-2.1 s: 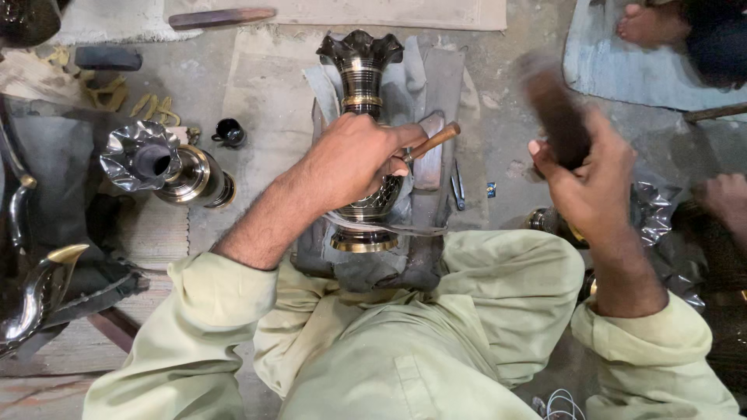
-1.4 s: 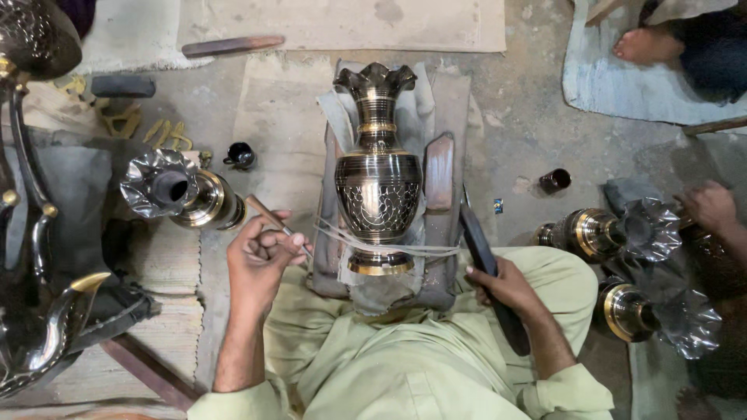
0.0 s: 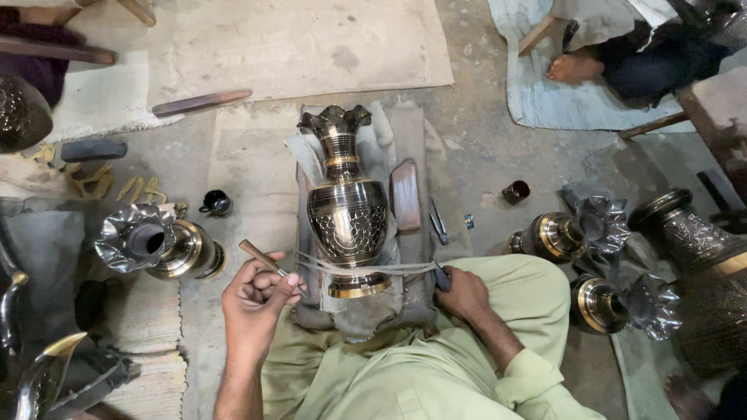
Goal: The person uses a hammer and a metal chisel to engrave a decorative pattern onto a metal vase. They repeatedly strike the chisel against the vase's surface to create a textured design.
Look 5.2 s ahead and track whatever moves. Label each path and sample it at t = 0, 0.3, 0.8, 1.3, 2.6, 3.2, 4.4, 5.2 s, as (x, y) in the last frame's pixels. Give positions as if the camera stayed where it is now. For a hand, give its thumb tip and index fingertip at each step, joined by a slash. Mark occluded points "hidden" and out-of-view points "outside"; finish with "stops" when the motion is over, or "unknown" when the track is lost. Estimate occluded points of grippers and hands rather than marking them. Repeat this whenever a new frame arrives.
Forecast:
wooden-handled metal chisel: (273, 266) (277, 245) (324, 199) (336, 202) (378, 178) (392, 170) (277, 161) (289, 159)
dark wooden hammer bar: (441, 279) (440, 278) (472, 265) (494, 167) (549, 107) (551, 122) (482, 148) (421, 201)
left hand: (292, 277)/(282, 256) (297, 258)/(283, 232) (349, 213)/(332, 204) (361, 206)/(339, 208) (381, 198)/(374, 171) (386, 197)/(379, 176) (305, 168)/(282, 157) (308, 160)/(294, 148)
right hand: (437, 291)/(443, 272) (436, 292)/(441, 271) (458, 259)/(459, 255) (472, 174)/(490, 145) (521, 142)/(531, 110) (509, 157)/(524, 132) (461, 191)/(474, 171) (394, 217)/(402, 209)

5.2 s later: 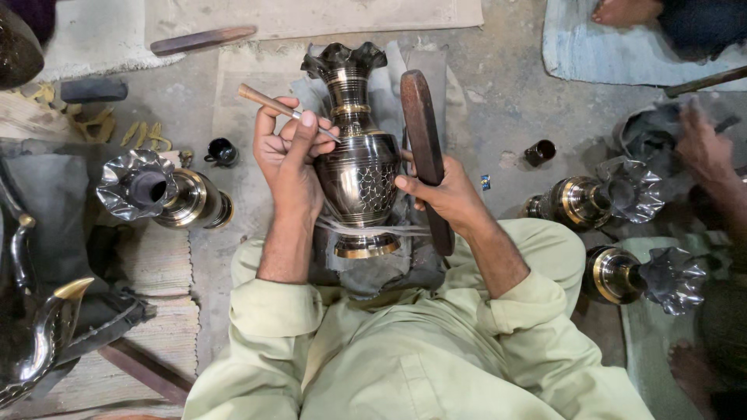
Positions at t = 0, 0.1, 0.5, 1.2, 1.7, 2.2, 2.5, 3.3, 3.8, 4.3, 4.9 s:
wooden-handled metal chisel: (289, 112) (287, 116) (285, 143) (438, 155) (439, 174) (336, 108) (311, 198) (316, 204) (384, 126) (408, 139) (402, 148)
dark wooden hammer bar: (427, 163) (431, 165) (446, 189) (518, 197) (522, 207) (487, 213) (401, 250) (397, 232) (459, 223) (516, 153) (522, 136)
left hand: (308, 114)/(295, 100) (305, 121)/(292, 104) (310, 152)/(294, 127) (417, 182)/(429, 149) (411, 183)/(437, 164) (358, 139)/(349, 115) (331, 211)/(318, 193) (338, 219)/(329, 199) (382, 166)/(380, 132) (393, 165)/(404, 136) (385, 169)/(386, 148)
right hand: (398, 179)/(408, 172) (404, 184)/(413, 178) (416, 210)/(425, 203) (487, 213)/(503, 194) (515, 211)/(534, 187) (461, 240)/(474, 221) (399, 264)/(414, 245) (399, 252)/(414, 238) (450, 240)/(441, 216) (517, 179)/(527, 146) (523, 171)/(533, 141)

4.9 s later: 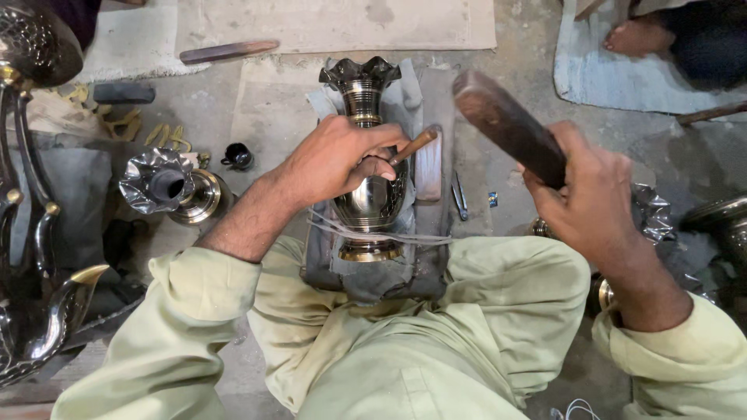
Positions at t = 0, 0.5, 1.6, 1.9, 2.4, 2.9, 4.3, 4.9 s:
wooden-handled metal chisel: (409, 149) (403, 152) (312, 182) (326, 172) (334, 185) (376, 176) (366, 170) (396, 167)
dark wooden hammer bar: (525, 140) (513, 151) (435, 252) (456, 235) (433, 159) (514, 148) (531, 129) (510, 155)
left hand: (391, 169)/(393, 149) (383, 170)/(396, 147) (335, 203)/(324, 176) (350, 190)/(334, 170) (359, 191)/(337, 193) (378, 190)/(378, 165) (371, 187)/(365, 169) (389, 190)/(390, 164)
right hand: (527, 174)/(536, 144) (529, 174)/(539, 141) (417, 268)/(418, 253) (442, 254)/(436, 234) (441, 160)/(443, 129) (514, 171)/(494, 124) (517, 151)/(490, 109) (537, 183)/(537, 145)

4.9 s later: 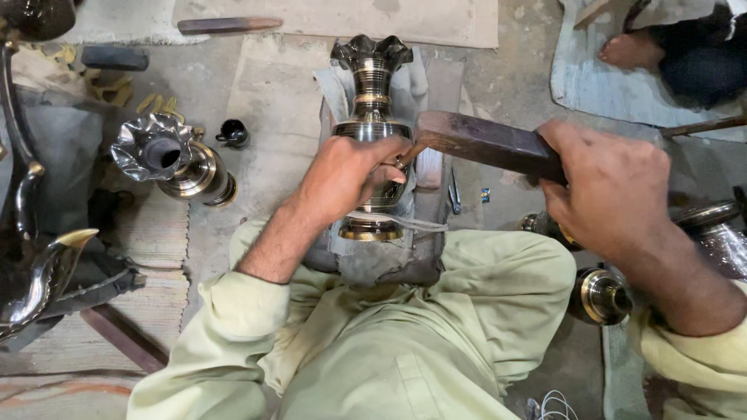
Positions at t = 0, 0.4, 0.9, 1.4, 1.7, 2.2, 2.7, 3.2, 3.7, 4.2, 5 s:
wooden-handled metal chisel: (409, 155) (423, 173) (420, 161) (405, 168) (384, 155) (351, 161) (339, 177) (345, 171) (352, 163) (360, 155) (418, 147)
dark wooden hammer bar: (519, 152) (521, 185) (551, 180) (528, 172) (526, 134) (464, 96) (462, 101) (477, 106) (485, 96) (531, 98) (525, 151)
left hand: (398, 178)/(403, 152) (390, 182)/(421, 163) (395, 184)/(412, 162) (378, 179)/(400, 159) (373, 174)/(382, 149) (366, 172)/(350, 165) (364, 181)/(346, 180) (365, 165)/(352, 161) (372, 165)/(352, 160) (378, 163)/(360, 153) (400, 170)/(411, 144)
right hand: (543, 180)/(546, 143) (534, 206)/(543, 183) (530, 198)/(557, 186) (532, 191)/(541, 158) (524, 150)/(519, 115) (470, 111)/(448, 74) (418, 114)/(400, 95) (471, 133)/(437, 91) (473, 107)/(439, 81) (512, 120)/(490, 79) (536, 180)/(542, 144)

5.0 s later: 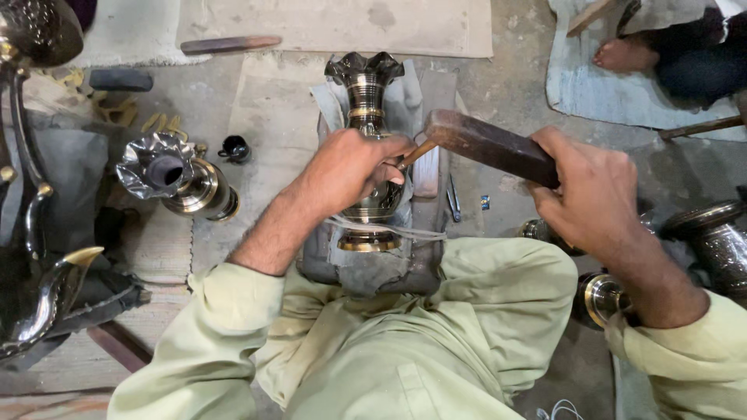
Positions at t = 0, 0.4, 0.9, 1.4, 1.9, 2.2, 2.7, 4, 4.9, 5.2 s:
wooden-handled metal chisel: (413, 155) (422, 165) (425, 170) (417, 166) (392, 158) (369, 157) (339, 168) (395, 162) (335, 171) (324, 176)
dark wooden hammer bar: (519, 156) (516, 174) (520, 194) (517, 179) (524, 141) (508, 111) (434, 84) (514, 158) (460, 85) (477, 101)
left hand: (397, 178)/(406, 152) (405, 185)/(419, 158) (401, 190)/(411, 168) (399, 188)/(411, 165) (374, 176)/(388, 152) (371, 173)/(360, 150) (359, 177)/(342, 176) (371, 177)/(394, 152) (355, 178)/(340, 173) (345, 178)/(327, 170)
right hand: (532, 185)/(536, 149) (528, 203)/(536, 176) (518, 209)/(528, 183) (522, 199)/(536, 175) (522, 163)/(534, 132) (507, 129)/(488, 94) (430, 112)/(392, 69) (514, 169)/(520, 139) (415, 97)/(401, 82) (449, 119)/(418, 92)

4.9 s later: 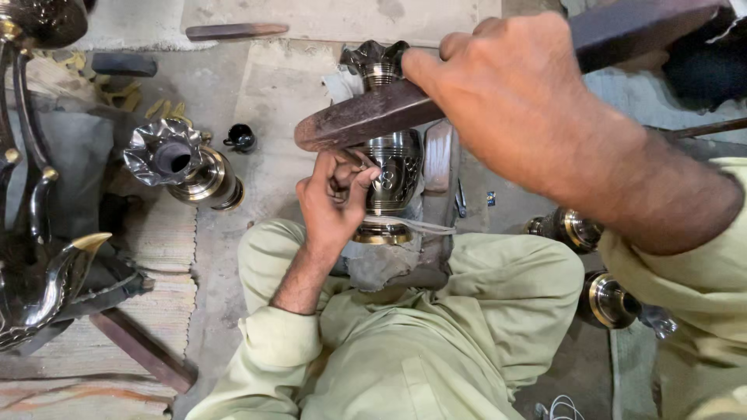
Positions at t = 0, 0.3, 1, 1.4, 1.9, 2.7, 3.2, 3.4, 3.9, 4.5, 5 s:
wooden-handled metal chisel: (350, 160) (339, 165) (453, 161) (462, 169) (392, 130) (420, 141) (437, 147) (444, 154) (452, 174) (369, 169) (455, 244)
dark wooden hammer bar: (496, 76) (511, 93) (498, 207) (562, 202) (519, 195) (569, 130) (560, 135) (567, 151) (537, 197) (502, 254) (482, 283)
black and gold fluted metal vase: (383, 152) (383, 152) (383, 152) (383, 152) (383, 152) (383, 152) (383, 152) (383, 152) (383, 152) (383, 152) (386, 169)
left hand: (370, 168)/(355, 163) (360, 168)/(342, 159) (433, 181)/(448, 154) (434, 180)/(455, 161) (405, 152)/(393, 129) (415, 164)/(411, 141) (427, 172)/(429, 145) (423, 174)/(439, 150) (429, 186)/(448, 171) (386, 184)/(374, 179) (443, 261)/(452, 235)
right hand: (445, 86)/(434, 69) (479, 111)/(449, 81) (480, 240)/(492, 224) (540, 209)/(565, 194) (521, 214)/(529, 191) (558, 153)/(555, 109) (555, 164)/(571, 139) (548, 174)/(575, 160) (541, 213)/(555, 192) (488, 247)/(488, 252) (470, 266)/(467, 268)

